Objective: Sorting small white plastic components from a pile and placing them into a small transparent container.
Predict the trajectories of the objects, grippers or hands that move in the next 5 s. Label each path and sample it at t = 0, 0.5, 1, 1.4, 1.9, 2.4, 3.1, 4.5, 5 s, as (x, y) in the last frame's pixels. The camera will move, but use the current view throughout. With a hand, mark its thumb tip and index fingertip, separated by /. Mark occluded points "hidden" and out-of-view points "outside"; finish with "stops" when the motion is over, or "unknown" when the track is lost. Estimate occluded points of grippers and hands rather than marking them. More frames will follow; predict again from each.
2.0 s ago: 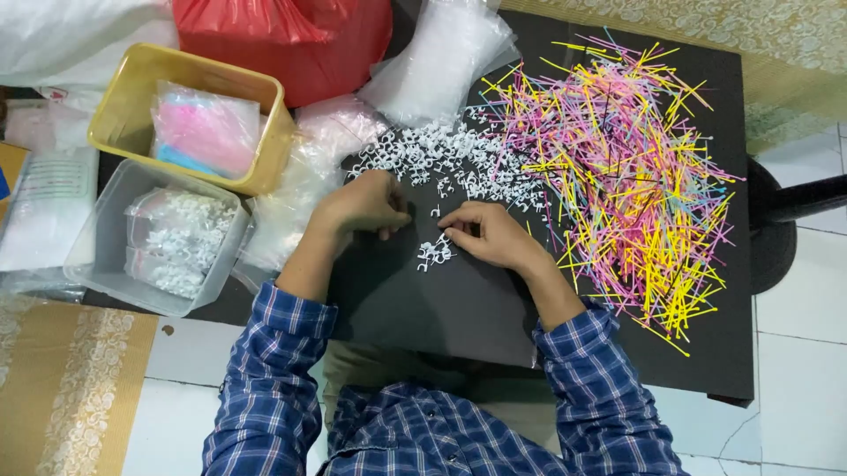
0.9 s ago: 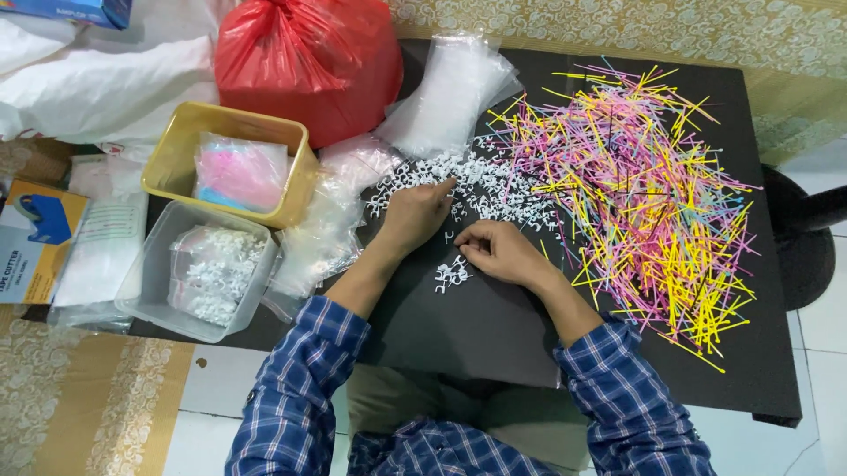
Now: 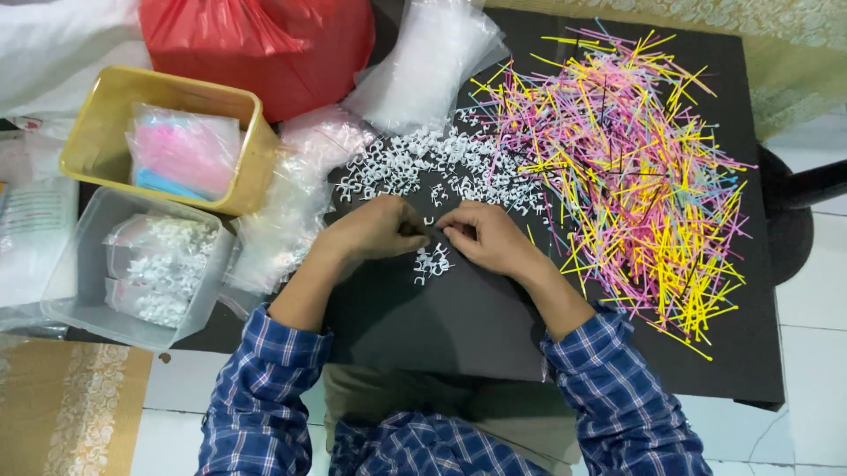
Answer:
left hand: (422, 241)/(426, 231) (407, 206)/(420, 191) (418, 211)/(426, 205) (430, 250)/(431, 229) (424, 247)/(429, 237) (429, 212)/(437, 200) (427, 207)/(441, 193) (424, 204)/(439, 194) (388, 160)/(392, 149)
right hand: (448, 230)/(436, 225) (451, 228)/(441, 214) (453, 227)/(442, 214) (439, 254)/(441, 220) (446, 251)/(440, 234) (470, 201)/(469, 187) (468, 196)/(473, 187) (454, 226)/(445, 222) (452, 214)/(444, 208)

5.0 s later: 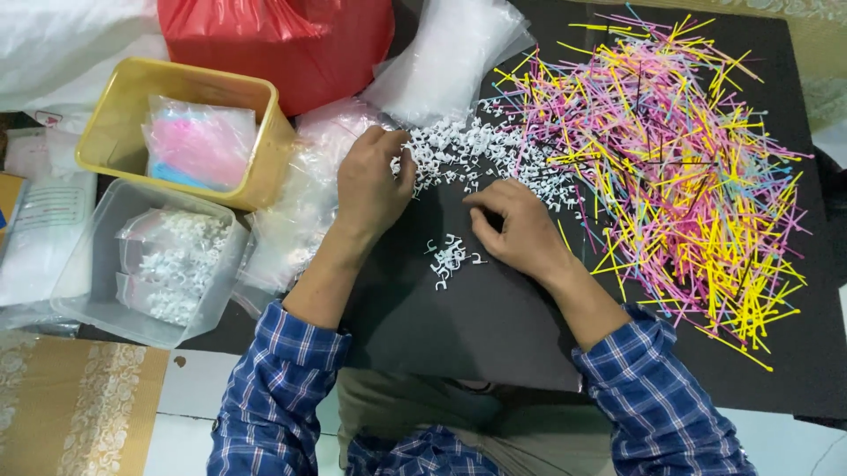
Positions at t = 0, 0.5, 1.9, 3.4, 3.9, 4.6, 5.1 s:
left hand: (404, 152)/(408, 140) (438, 165)/(438, 153) (452, 176)/(454, 173) (448, 163)/(450, 161) (426, 144)/(428, 147) (441, 159)/(444, 160) (448, 221)/(448, 219)
right hand: (473, 209)/(464, 203) (476, 207)/(468, 199) (478, 204)/(468, 197) (481, 198)/(477, 195) (471, 162)/(461, 155) (471, 162)/(467, 160) (461, 215)/(454, 214)

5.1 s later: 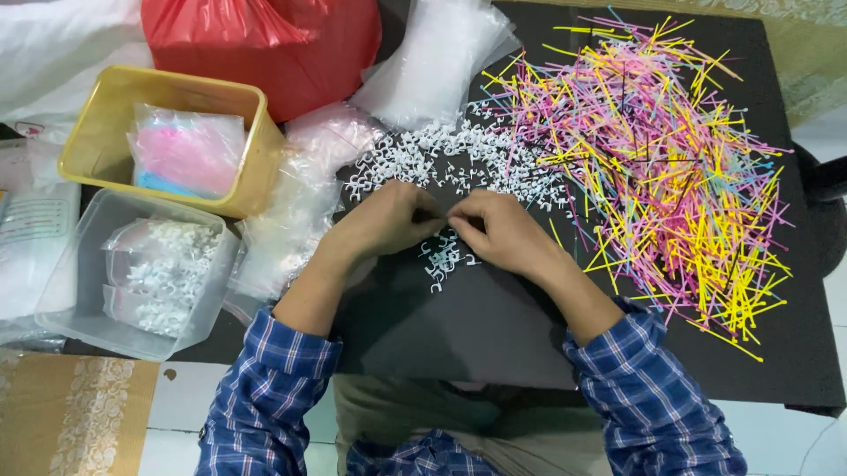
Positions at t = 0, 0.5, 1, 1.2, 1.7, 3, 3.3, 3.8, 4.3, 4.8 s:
left hand: (439, 226)/(440, 224) (428, 284)/(437, 230) (431, 300)/(438, 239) (438, 295)/(445, 244) (443, 260)/(441, 243) (426, 234)/(429, 227) (427, 232)/(430, 225) (416, 229)/(422, 221) (401, 202)/(403, 182) (396, 185)/(400, 170)
right hand: (452, 219)/(445, 219) (473, 276)/(459, 230) (467, 279)/(460, 246) (468, 278)/(462, 252) (473, 260)/(456, 240) (473, 253)/(455, 235) (470, 268)/(443, 245) (474, 257)/(448, 243) (469, 248)/(453, 239) (466, 241)/(451, 234)

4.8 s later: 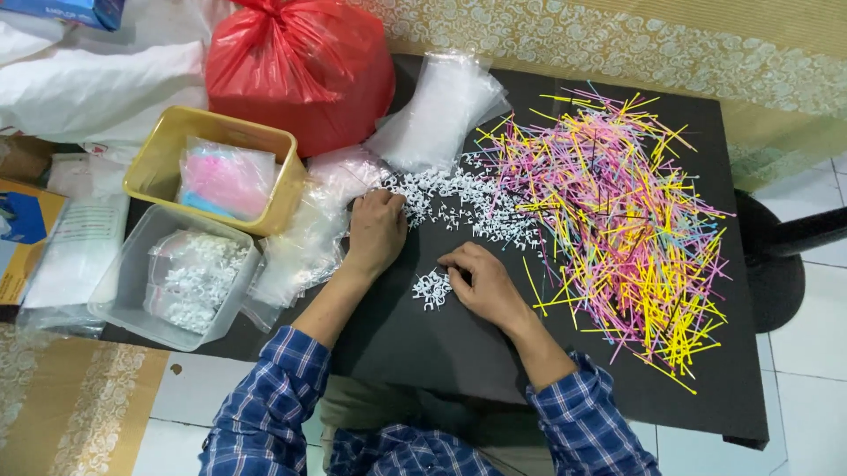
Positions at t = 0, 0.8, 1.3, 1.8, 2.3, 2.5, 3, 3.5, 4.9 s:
left hand: (397, 216)/(402, 204) (393, 215)/(405, 197) (429, 255)/(441, 242) (403, 233)/(412, 223) (395, 223)/(401, 209) (401, 217)/(407, 202) (404, 211)/(405, 213) (413, 210)/(413, 209) (421, 286)/(425, 270)
right hand: (450, 268)/(439, 261) (452, 265)/(441, 261) (452, 260)/(445, 248) (413, 327)/(419, 255) (411, 296)/(417, 271) (432, 272)/(427, 257) (449, 254)/(440, 252) (446, 256)/(443, 252) (461, 258)/(461, 258)

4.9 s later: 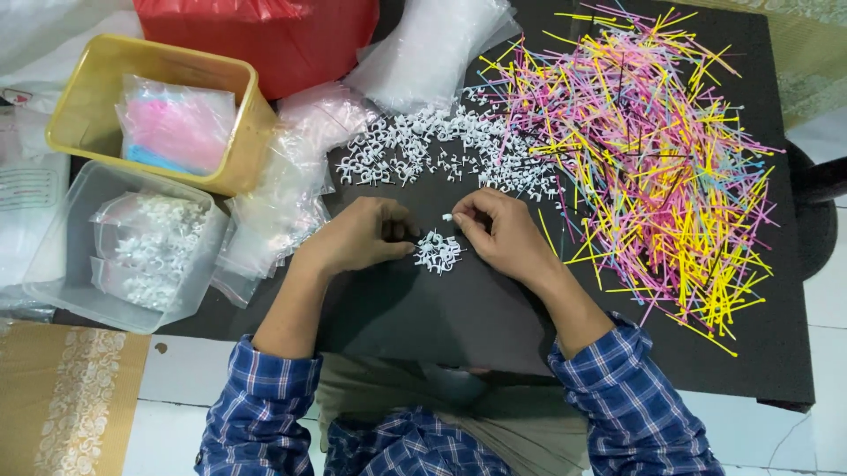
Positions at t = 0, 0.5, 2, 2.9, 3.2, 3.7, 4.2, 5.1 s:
left hand: (411, 249)/(416, 230) (415, 232)/(420, 220) (439, 194)/(447, 180) (466, 165)/(468, 165) (460, 180)/(460, 177) (424, 215)/(428, 206) (420, 233)/(427, 224) (417, 251)/(415, 224)
right hand: (458, 214)/(457, 214) (450, 236)/(443, 231) (508, 185)/(507, 170) (490, 198)/(487, 188) (485, 205)/(482, 200) (486, 199)/(489, 196) (447, 238)/(445, 235) (486, 211)/(466, 189)

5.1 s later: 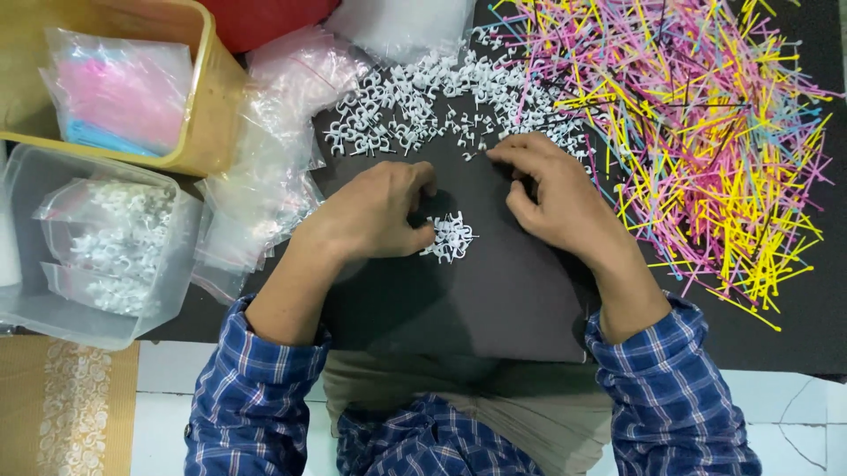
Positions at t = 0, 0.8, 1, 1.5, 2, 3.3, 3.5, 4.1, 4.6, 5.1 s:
small clear zip bag: hidden hidden hidden hidden (294, 73) (462, 165) (462, 165) (461, 170) stops
left hand: (433, 233)/(428, 200) (409, 127)/(406, 106) (363, 92)/(350, 71) (344, 134)/(291, 75) (311, 85)/(299, 62) (483, 195)/(487, 129) (477, 196)/(485, 130) (471, 198)/(480, 138) (476, 203)/(482, 139) (473, 206)/(486, 152)
right hand: (514, 182)/(488, 156) (458, 191)/(463, 200) (463, 179)/(466, 189) (478, 167)/(472, 187) (467, 173)/(464, 194) (493, 150)/(483, 174) (485, 154)/(477, 173) (480, 167)/(486, 180) (480, 157)/(475, 170) (465, 175)/(469, 171)

